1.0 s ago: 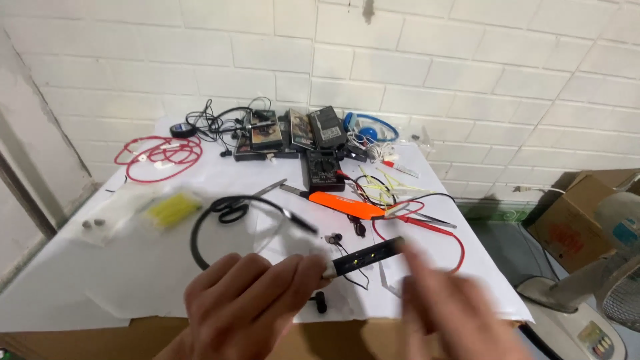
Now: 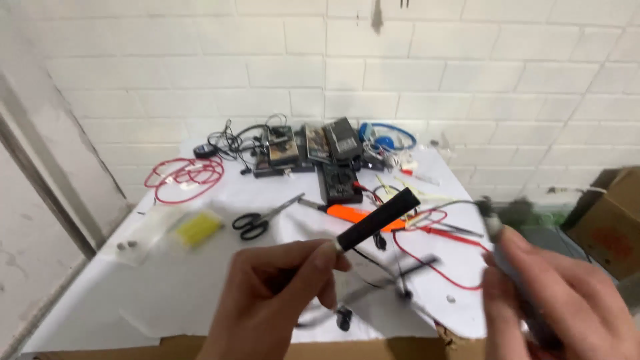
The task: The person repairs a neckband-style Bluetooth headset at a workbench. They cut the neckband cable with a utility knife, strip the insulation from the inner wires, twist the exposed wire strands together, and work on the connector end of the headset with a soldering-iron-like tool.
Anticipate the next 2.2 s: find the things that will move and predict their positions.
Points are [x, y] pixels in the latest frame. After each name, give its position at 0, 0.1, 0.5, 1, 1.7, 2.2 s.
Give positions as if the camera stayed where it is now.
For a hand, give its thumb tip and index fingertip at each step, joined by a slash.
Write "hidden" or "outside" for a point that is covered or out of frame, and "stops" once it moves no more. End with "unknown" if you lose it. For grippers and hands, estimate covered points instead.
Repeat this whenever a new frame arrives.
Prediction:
black neckband Bluetooth headset: [358, 234] [365, 236] [354, 215] [324, 208] [331, 202] [331, 208]
grey pen-shaped tool: [512, 268] [454, 242] [395, 259] [426, 259] [393, 223] [419, 162]
left hand: [328, 261]/[349, 272] [333, 257]/[357, 277] [327, 245]/[350, 271] [297, 231]/[320, 252] [305, 236]/[315, 254] [305, 243]/[326, 250]
right hand: [489, 281]/[503, 245] [459, 258]/[463, 228] [413, 260]/[399, 232] [428, 266]/[418, 234] [402, 226]/[394, 201] [417, 194]/[401, 177]

